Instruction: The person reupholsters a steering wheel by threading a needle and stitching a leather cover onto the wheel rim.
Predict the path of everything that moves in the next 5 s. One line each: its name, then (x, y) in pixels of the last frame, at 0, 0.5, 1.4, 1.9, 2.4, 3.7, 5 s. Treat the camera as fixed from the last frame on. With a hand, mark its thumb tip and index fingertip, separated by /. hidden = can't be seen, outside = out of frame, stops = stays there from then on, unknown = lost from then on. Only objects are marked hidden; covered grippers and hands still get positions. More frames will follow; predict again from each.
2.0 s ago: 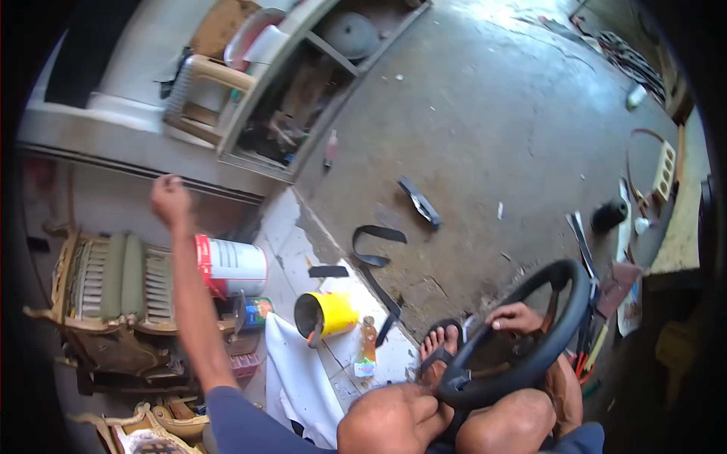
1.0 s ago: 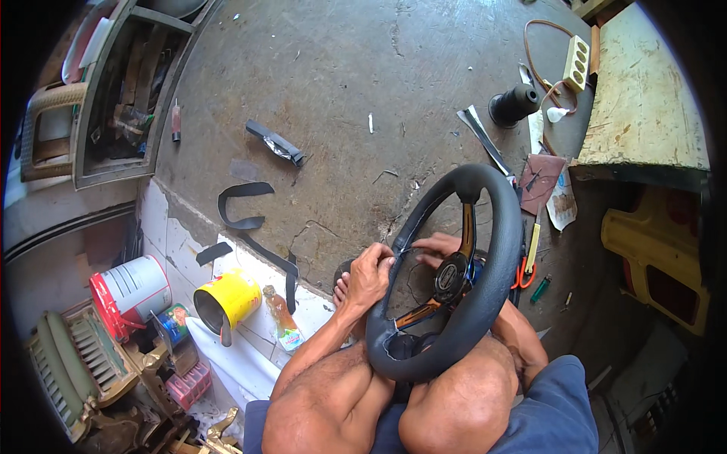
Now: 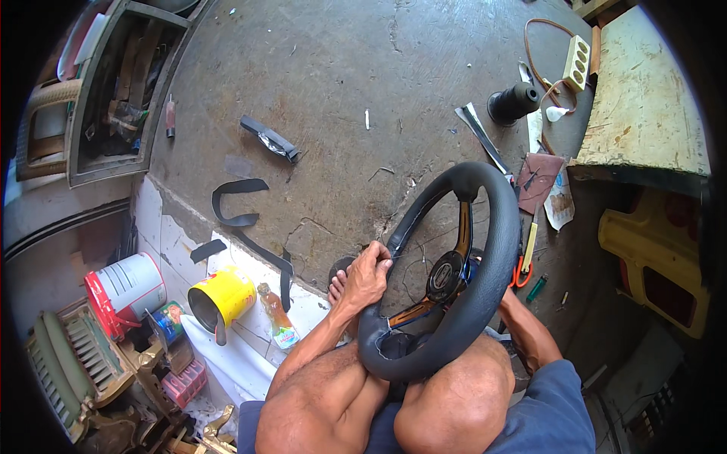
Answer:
left hand: (388, 261)/(384, 255) (391, 260)/(387, 255) (353, 167)/(345, 165) (620, 230)/(618, 214) unknown
right hand: (452, 297)/(447, 294) (599, 333)/(595, 335) (671, 374)/(677, 359) unknown

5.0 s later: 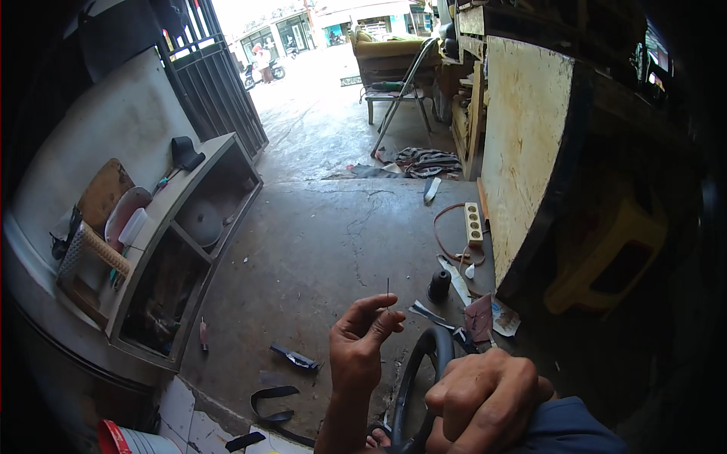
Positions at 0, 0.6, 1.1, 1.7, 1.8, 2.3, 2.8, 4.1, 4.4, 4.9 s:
length of black thread: hidden (399, 282) (398, 282) (397, 283) (399, 283) (398, 283) (398, 283) (394, 285) (406, 295) (410, 297)
right hand: outside (405, 290)/(402, 280) (405, 289)/(402, 285) (405, 286)/(403, 284) (405, 286)/(405, 283) (405, 288)/(402, 284) (405, 289)/(402, 284) (403, 293)/(400, 283) (413, 283)/(406, 282) (432, 256)/(426, 255)

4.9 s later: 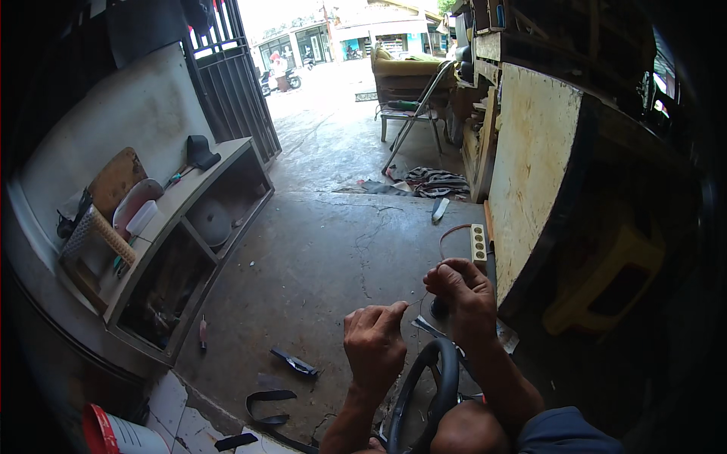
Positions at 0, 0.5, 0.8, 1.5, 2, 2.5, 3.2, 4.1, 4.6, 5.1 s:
black leather-covered steering wheel: (426, 394) (426, 394) (426, 394) (419, 389) (381, 382) (395, 373) (377, 375) (373, 372) (370, 377) (368, 381)
left hand: (396, 316)/(403, 305) (412, 316)/(415, 307) (424, 322)/(419, 303) (443, 371)/(455, 376) (362, 353)/(391, 359) (361, 343)/(391, 348) (360, 348)/(389, 354) (357, 352)/(387, 358) (350, 352)/(384, 359) (357, 352)/(388, 360)
right hand: (445, 267)/(439, 266) (426, 313)/(424, 297) (508, 295)/(500, 285) (523, 235)/(517, 221) (645, 283)/(648, 275) (433, 419)/(438, 417) (433, 425)/(427, 423) (438, 414)/(437, 413) (577, 306)/(574, 303) (426, 434)/(438, 430)

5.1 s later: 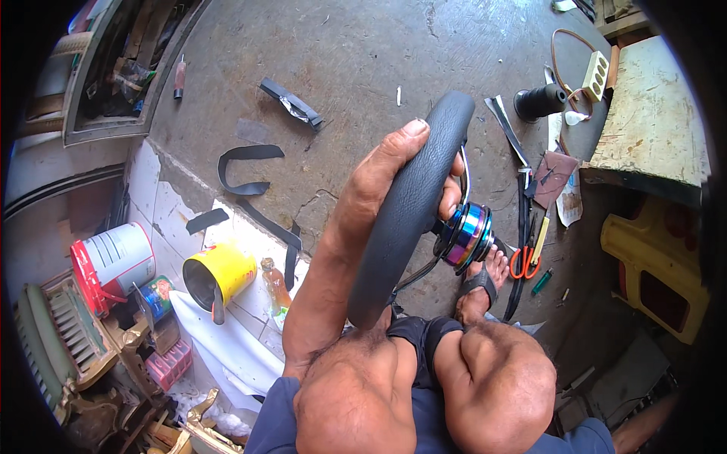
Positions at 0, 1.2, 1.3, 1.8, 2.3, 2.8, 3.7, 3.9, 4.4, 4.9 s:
black leather-covered steering wheel: (413, 213) (428, 226) (430, 227) (427, 220) (419, 219) (411, 216) (415, 217) (416, 216) (418, 216) (429, 226)
left hand: (403, 119)/(458, 161) (456, 145)/(480, 198) (462, 155)/(482, 206) (441, 141)/(473, 196) (429, 143)/(464, 190) (413, 136)/(456, 181) (419, 138)/(458, 184) (417, 139)/(458, 184) (419, 140)/(461, 185) (406, 196)/(445, 214)
right hand: (460, 357)/(476, 352) (441, 251)/(440, 240) (436, 246)/(436, 235) (425, 227)/(425, 216) (421, 226)/(422, 215) (423, 231)/(425, 220) (533, 266)/(537, 256) (509, 260)/(513, 249) (438, 231)/(442, 207) (386, 196)/(381, 198)

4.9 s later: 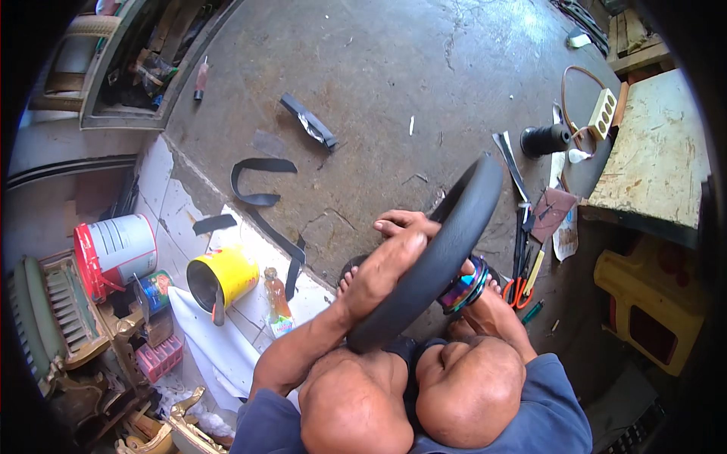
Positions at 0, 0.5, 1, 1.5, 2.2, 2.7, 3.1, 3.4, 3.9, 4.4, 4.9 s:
black leather-covered steering wheel: (432, 257) (452, 276) (463, 269) stops
sewing needle: hidden hidden hidden (142, 90) hidden hidden hidden hidden hidden (400, 189) hidden
length of black thread: hidden hidden hidden hidden hidden (344, 227) (339, 222) (341, 221) (329, 215) (323, 217) (356, 222)
left hand: (413, 230)/(448, 247) (439, 291)/(451, 264) (272, 137)/(282, 147) (128, 106)/(127, 100) (375, 219)/(377, 228) (406, 248)/(409, 254) (402, 240)/(405, 241) (395, 226)/(399, 228) (390, 192)/(391, 195) (388, 196)/(387, 191) (302, 172)/(296, 169)
right hand: (393, 222)/(388, 223) (404, 199)/(394, 200) (428, 214)/(412, 198) (439, 273)/(438, 258) (421, 273)/(424, 268) (424, 275)/(427, 272) (441, 263)/(438, 268) (440, 265)/(437, 271) (435, 264)/(435, 263) (434, 259)/(435, 254) (502, 258)/(504, 253)

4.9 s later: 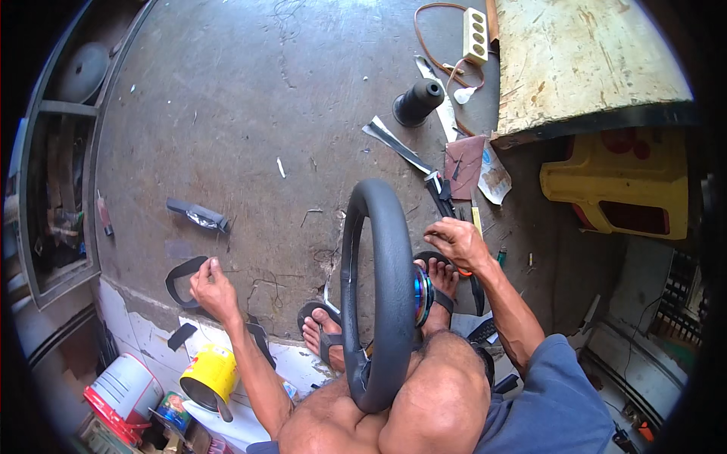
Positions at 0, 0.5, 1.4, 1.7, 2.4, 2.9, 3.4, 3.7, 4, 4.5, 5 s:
sewing needle: hidden hidden hidden hidden hidden hidden hidden hidden hidden (569, 72) outside
length of black thread: (278, 284) (569, 281) (575, 318) (567, 276) (497, 121) (379, 2) (245, 16) (190, 0) (483, 250) (447, 185) (418, 141)
left hand: (215, 262)/(209, 260) (266, 225)/(249, 215) (240, 224)/(250, 224) (334, 162)/(333, 156) (309, 44)/(310, 54) outside unknown
right hand: (432, 239)/(432, 232) (457, 218)/(458, 210) (534, 218)/(533, 214) (536, 166)/(536, 158) (568, 203)/(569, 197) (479, 238)/(478, 227) (466, 232)/(464, 225) (491, 221)/(493, 214) (525, 140)/(531, 135) (445, 293)/(476, 104) (469, 228)/(471, 149)

